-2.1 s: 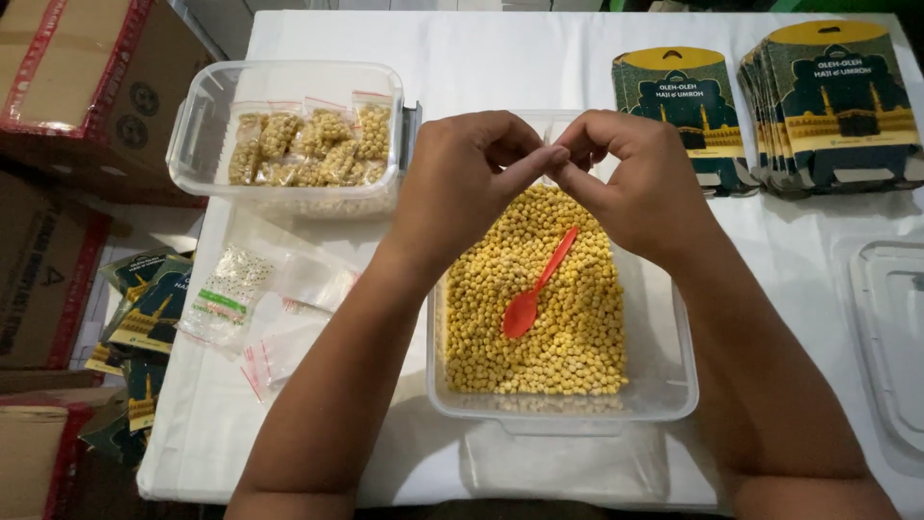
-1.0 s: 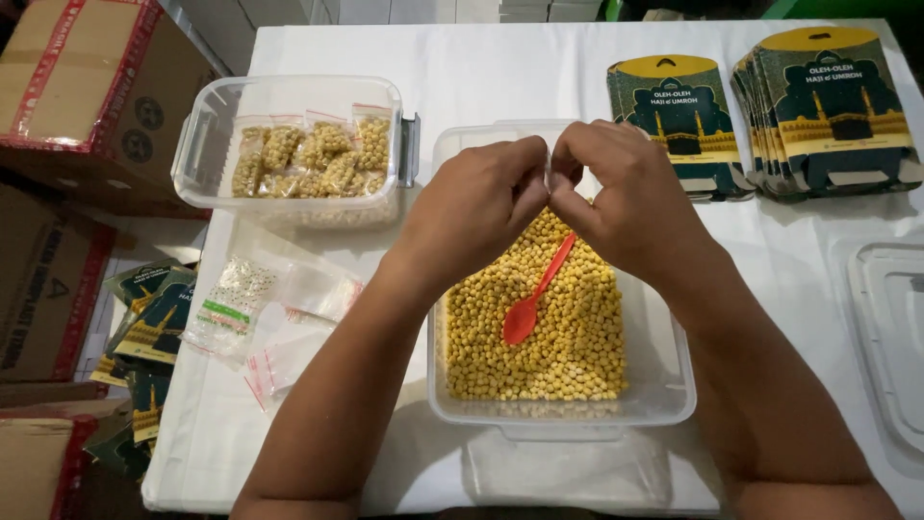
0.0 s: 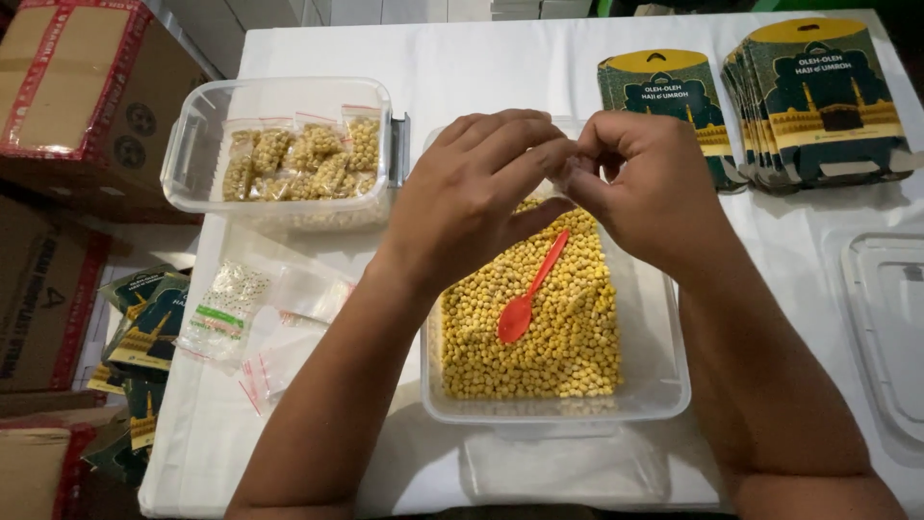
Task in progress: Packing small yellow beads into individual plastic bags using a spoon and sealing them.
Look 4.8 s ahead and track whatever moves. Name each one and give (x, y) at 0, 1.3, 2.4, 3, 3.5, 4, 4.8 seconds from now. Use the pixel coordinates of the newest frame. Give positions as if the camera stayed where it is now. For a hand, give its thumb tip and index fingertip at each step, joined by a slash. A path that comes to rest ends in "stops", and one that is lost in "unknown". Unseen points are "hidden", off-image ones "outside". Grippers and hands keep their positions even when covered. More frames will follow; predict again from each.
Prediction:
red plastic spoon: (528, 296) (493, 265) (605, 261) (639, 188) (634, 177) (531, 360) (642, 215)
small clear zip bag: (563, 173) (521, 168) (532, 197) (538, 212) (534, 207) (532, 165) (537, 191)
left hand: (568, 195)/(573, 146) (549, 186)/(533, 145) (557, 211)/(552, 171) (568, 231)/(556, 187) (568, 223)/(553, 180) (553, 181)/(536, 141) (569, 209)/(551, 168)
right hand: (551, 163)/(586, 184) (567, 266)/(554, 266) (640, 252)/(657, 259) (679, 170)/(701, 178) (675, 173)/(714, 191) (556, 345)/(558, 354) (681, 208)/(682, 201)

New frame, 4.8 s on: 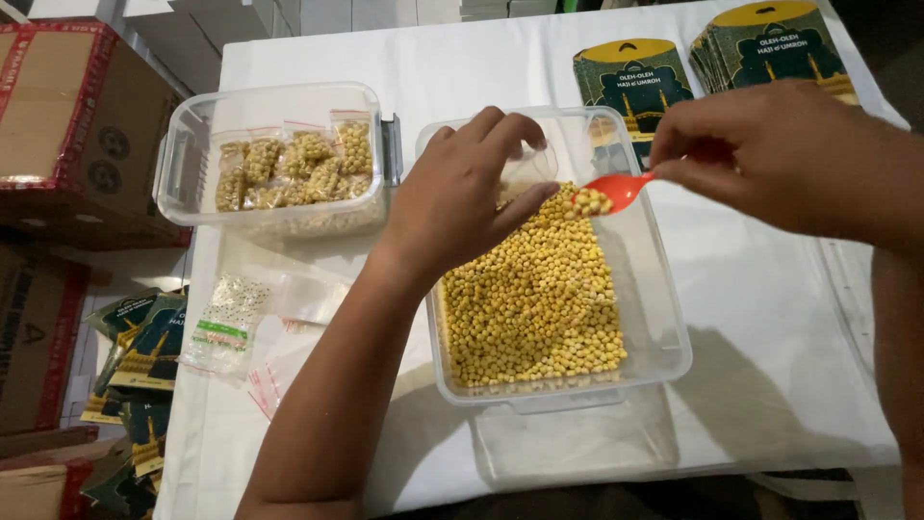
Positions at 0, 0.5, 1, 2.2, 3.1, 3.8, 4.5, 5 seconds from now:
red plastic spoon: (628, 186) (625, 155) (598, 192) (628, 156) (632, 146) (574, 221) (550, 280) (633, 154)
small clear zip bag: (527, 172) (533, 192) (528, 159) (531, 181) (532, 178) (532, 159) (525, 145) (531, 186)
left hand: (559, 187)/(539, 150) (565, 208)/(542, 170) (551, 173)/(530, 144) (564, 200)/(542, 159) (560, 193)/(536, 162) (552, 174)/(536, 145) (544, 163)/(525, 129) (565, 203)/(540, 169)
right hand: (663, 179)/(663, 172) (658, 138)/(679, 144) (649, 191)/(635, 192) (672, 156)/(673, 146) (677, 133)/(688, 135) (608, 213)/(602, 221) (578, 266)/(582, 279) (675, 145)/(677, 136)

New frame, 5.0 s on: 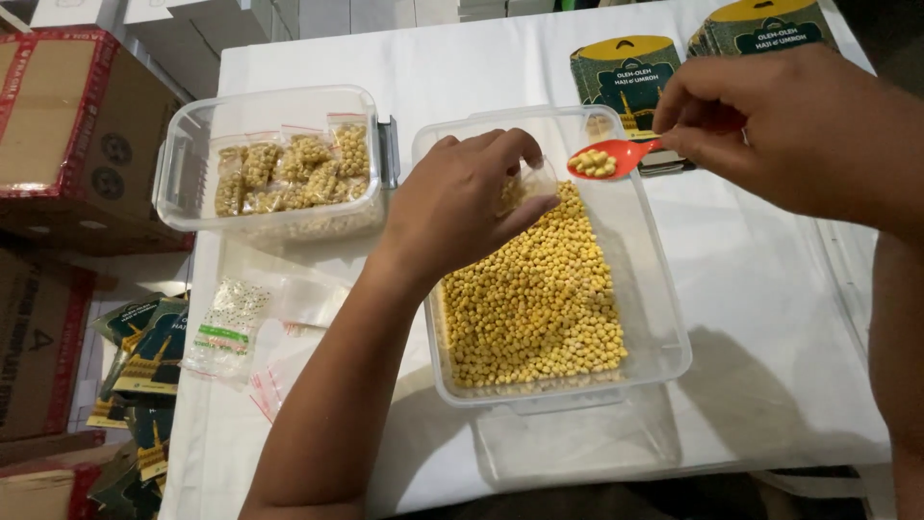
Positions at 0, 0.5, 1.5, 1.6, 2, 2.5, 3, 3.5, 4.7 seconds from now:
red plastic spoon: (628, 153) (623, 148) (602, 137) (624, 125) (541, 264) (533, 263) stops
small clear zip bag: (527, 186) (529, 173) (532, 183) (528, 176) (528, 165) (534, 164) (534, 179) (525, 163) (258, 217)
left hand: (561, 203)/(536, 170) (553, 190)/(533, 156) (558, 198)/(538, 168) (553, 189)/(535, 160) (554, 186)/(520, 154) (532, 152)/(518, 142) (525, 153)/(521, 155) (510, 140)/(503, 147) (279, 211)/(277, 209)
right hand: (670, 143)/(672, 134) (664, 138)/(673, 134) (704, 147)/(691, 164) (701, 145)/(689, 159) (573, 233)/(573, 236) (560, 135)/(565, 141) (549, 148)/(551, 154) (559, 138)/(563, 146) (525, 163)/(529, 161)

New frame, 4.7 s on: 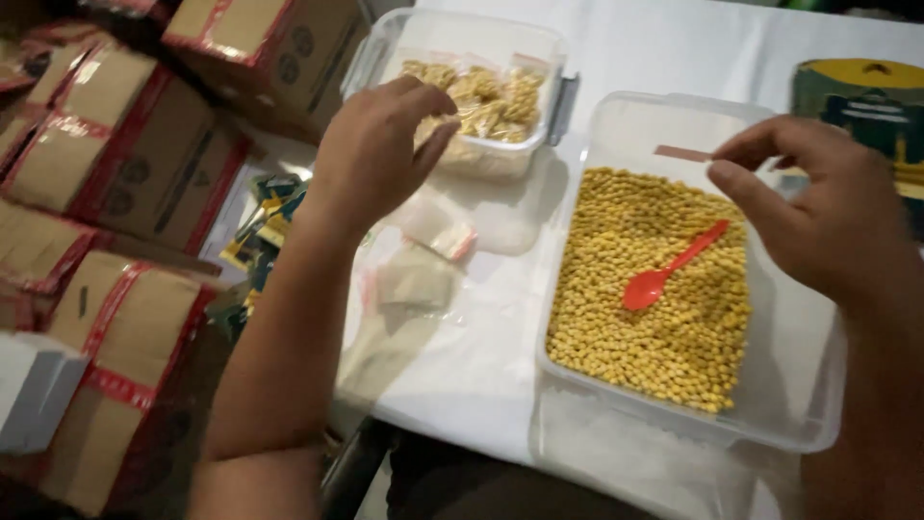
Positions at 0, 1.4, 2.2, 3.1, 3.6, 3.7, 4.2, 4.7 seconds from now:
small clear zip bag: hidden (630, 230) (723, 183) (753, 182) (745, 186) (745, 187) (781, 179) (776, 186)
left hand: (453, 131)/(451, 129) (635, 229)/(673, 134) (729, 190)/(798, 115) (753, 162)/(737, 172) (743, 185)/(720, 180) (747, 187)/(737, 169) (775, 186)/(818, 137) (764, 205)/(796, 160)
right hand: (718, 165)/(722, 164) (719, 233)/(741, 180) (732, 203)/(743, 211) (758, 176)/(773, 198) (752, 177)/(781, 192) (759, 173)/(778, 185) (764, 160)/(797, 166) (754, 168)/(790, 176)

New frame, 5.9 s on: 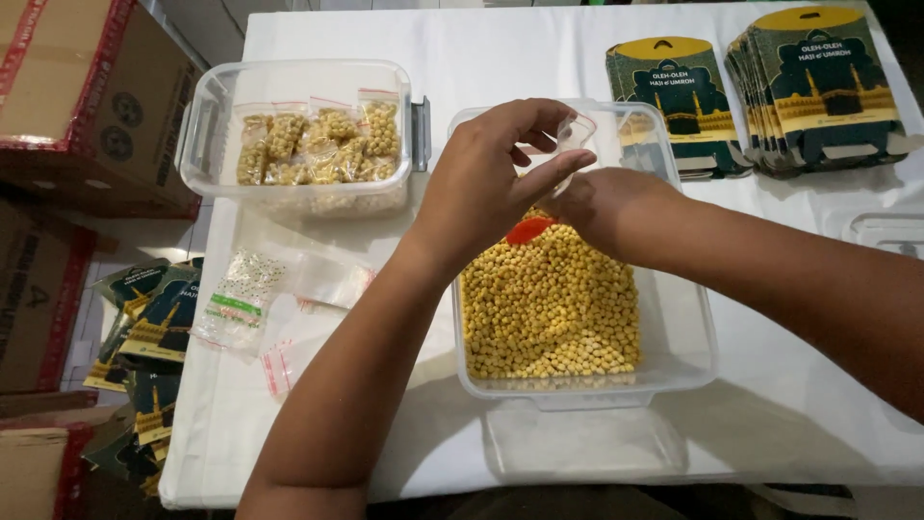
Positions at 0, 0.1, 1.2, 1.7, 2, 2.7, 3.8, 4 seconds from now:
red plastic spoon: (531, 228) (536, 279) (535, 332) (647, 230) (690, 166) (660, 170) (562, 285) (544, 334)
small clear zip bag: (569, 144) (568, 142) (571, 151) (570, 172) (573, 187) (569, 197) (559, 158) (560, 160)
left hand: (590, 160)/(571, 123) (588, 155)/(568, 117) (593, 170)/(583, 129) (594, 191)/(582, 153) (602, 209)/(587, 160) (591, 229)/(596, 169) (585, 182)/(575, 130) (587, 185)/(573, 140)
right hand: (565, 201)/(564, 216) (566, 257)/(563, 277) (555, 319)/(565, 331) (685, 222)/(682, 225) (735, 156)/(738, 147) (695, 153)/(711, 160) (606, 282)/(566, 263) (582, 319)/(566, 337)

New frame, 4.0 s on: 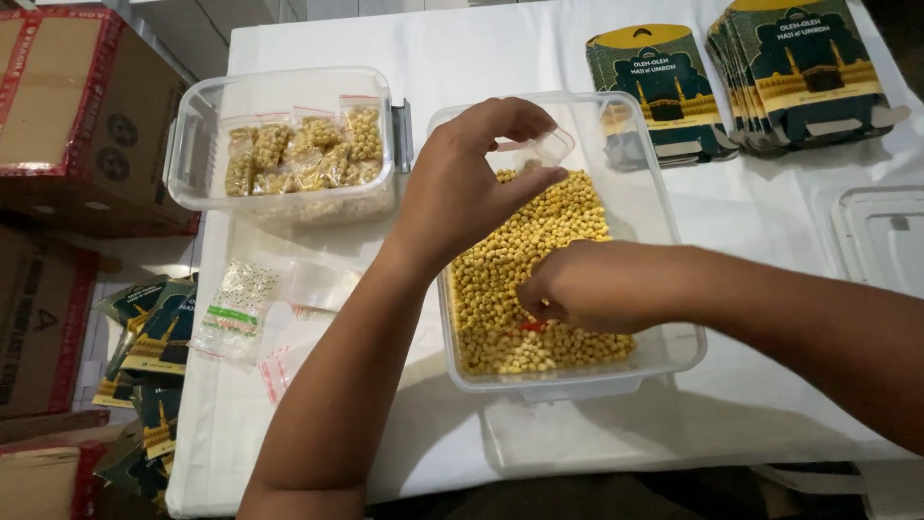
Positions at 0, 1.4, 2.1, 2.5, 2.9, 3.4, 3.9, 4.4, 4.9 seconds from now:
red plastic spoon: (533, 325) (641, 147) (549, 293) (552, 290) (632, 202) (631, 150) (595, 217) (547, 315) (631, 196)
small clear zip bag: (537, 150) (546, 180) (543, 150) (540, 147) (538, 162) (546, 179) (546, 154) (545, 143) (538, 164)
left hand: (565, 173)/(549, 129) (577, 207)/(558, 158) (575, 178)/(548, 133) (576, 177)/(543, 128) (572, 185)/(551, 142) (579, 204)/(560, 153) (574, 180)/(546, 136) (578, 171)/(545, 122) (573, 181)/(552, 139)
right hand: (572, 308)/(557, 327) (676, 136)/(690, 133) (579, 284)/(555, 268) (576, 272)/(571, 287) (673, 195)/(661, 195) (678, 126)/(689, 142) (643, 202)/(626, 208) (568, 296)/(574, 317) (672, 184)/(658, 184)

